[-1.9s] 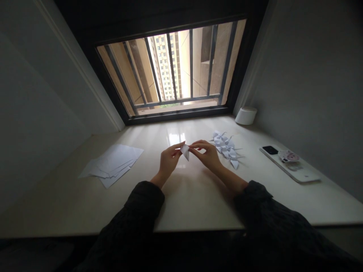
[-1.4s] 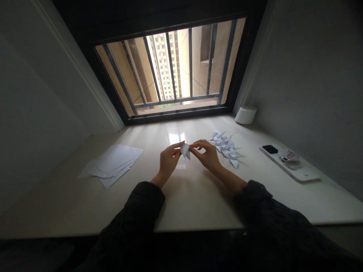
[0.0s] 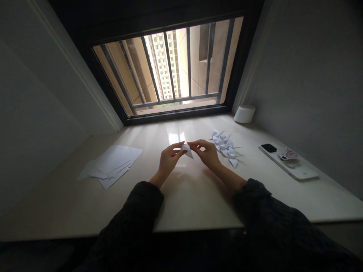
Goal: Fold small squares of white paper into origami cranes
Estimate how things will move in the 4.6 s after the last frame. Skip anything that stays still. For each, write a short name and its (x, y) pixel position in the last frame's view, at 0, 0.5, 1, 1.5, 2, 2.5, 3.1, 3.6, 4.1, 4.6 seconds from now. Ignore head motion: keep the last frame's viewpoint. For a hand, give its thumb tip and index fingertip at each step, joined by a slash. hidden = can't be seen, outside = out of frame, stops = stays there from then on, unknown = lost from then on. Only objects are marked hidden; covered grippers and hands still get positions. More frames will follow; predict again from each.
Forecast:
right hand: (190, 146)/(188, 144) (187, 150)/(186, 144) (192, 148)/(191, 135) (190, 148)/(188, 147) (191, 149)/(189, 149) (186, 151)/(186, 144) stops

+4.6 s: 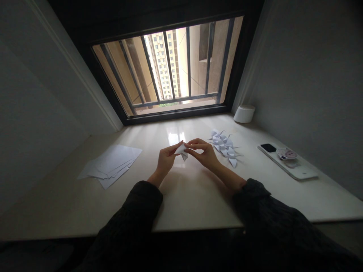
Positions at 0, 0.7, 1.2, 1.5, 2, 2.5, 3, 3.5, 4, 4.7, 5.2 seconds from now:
partly folded white paper crane: (182, 151) (184, 151) (185, 151) (187, 156) (188, 156) (184, 151) (185, 151) (185, 153) stops
left hand: (183, 152)/(183, 141) (183, 151)/(183, 141) (185, 151)/(185, 142) (188, 155)/(188, 147) (187, 152)/(187, 147) (183, 151)/(182, 141) (184, 148)/(185, 148) (184, 148)/(185, 151) stops
right hand: (186, 150)/(184, 144) (188, 148)/(186, 142) (188, 149)/(186, 144) (187, 151)/(185, 148) (189, 150)/(185, 148) (188, 150)/(185, 145) (188, 150)/(187, 144) (187, 152)/(188, 152) stops

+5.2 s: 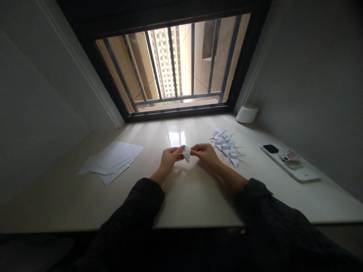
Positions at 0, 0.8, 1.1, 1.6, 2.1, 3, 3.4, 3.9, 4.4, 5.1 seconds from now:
left hand: (185, 146)/(186, 150) (184, 145)/(185, 149) (184, 145)/(185, 147) (185, 146)/(186, 148) (184, 146)/(186, 148) (185, 146)/(186, 149) (186, 147)/(187, 149) (185, 146)/(184, 147) (188, 152)/(184, 140) (184, 148)/(183, 141)
right hand: (188, 151)/(189, 152) (190, 147)/(189, 145) (189, 147)/(189, 147) (189, 148)/(190, 148) (189, 148)/(189, 148) (189, 149)/(190, 148) (189, 149)/(191, 148) (187, 152)/(186, 153) (189, 149)/(188, 150) (191, 147)/(186, 143)

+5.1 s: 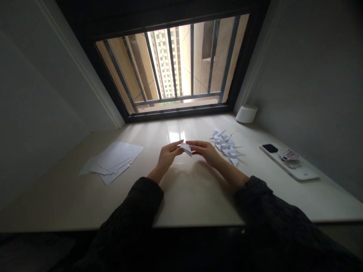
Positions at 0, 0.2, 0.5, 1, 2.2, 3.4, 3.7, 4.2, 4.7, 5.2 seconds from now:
left hand: (185, 148)/(183, 141) (184, 147)/(184, 141) (188, 151)/(187, 142) (186, 147)/(184, 140) (184, 146)/(184, 144) (181, 143)/(181, 143) stops
right hand: (191, 147)/(187, 142) (191, 146)/(187, 142) (192, 144)/(190, 146) (190, 147)/(189, 143) (189, 147)/(189, 144) (186, 150)/(187, 152) (187, 150)/(187, 151) (188, 149)/(188, 146) stops

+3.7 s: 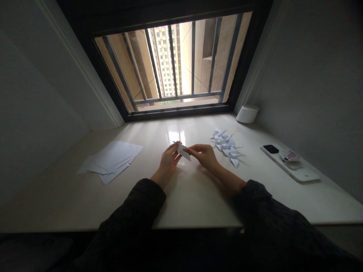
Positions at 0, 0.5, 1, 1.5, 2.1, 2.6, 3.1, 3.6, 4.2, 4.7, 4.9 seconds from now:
partly folded white paper crane: (183, 151) (186, 152) (185, 153) (183, 153) (184, 153) (184, 153) (182, 150) (181, 149) (181, 147) (187, 144) (187, 143)
left hand: (178, 143)/(178, 143) (181, 144)/(182, 142) (181, 144)/(183, 144) (180, 144)/(182, 145) (182, 144)/(183, 144) (183, 146)/(183, 143) (179, 143)/(179, 145) (177, 141)/(177, 143) (186, 149)/(183, 143) stops
right hand: (185, 150)/(186, 151) (187, 149)/(187, 146) (187, 150)/(187, 147) (186, 150)/(185, 148) (187, 150)/(187, 149) (186, 149)/(185, 147) (184, 150)/(185, 155) (183, 155)/(182, 158) (184, 153)/(184, 158) (186, 148)/(186, 148) (187, 148)/(192, 142)

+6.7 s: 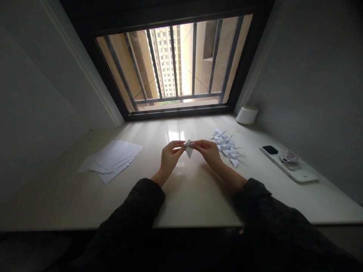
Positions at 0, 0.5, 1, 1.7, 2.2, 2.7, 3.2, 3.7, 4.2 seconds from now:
partly folded white paper crane: (189, 147) (189, 147) (189, 150) (186, 147) (184, 147) (184, 147) (181, 148) (184, 147) (182, 149)
left hand: (187, 148)/(185, 143) (186, 147)/(184, 143) (188, 148)/(188, 147) (186, 146)/(187, 148) (183, 143)/(184, 144) (179, 142)/(180, 142) (175, 141)/(178, 142) (184, 144)/(184, 142) (182, 143)/(185, 144)
right hand: (191, 146)/(191, 144) (191, 145)/(191, 140) (190, 147)/(190, 143) (187, 150)/(186, 153) (185, 151)/(185, 154) (185, 151)/(184, 154) (183, 152)/(183, 155) (186, 150)/(185, 154) (184, 153)/(183, 154)

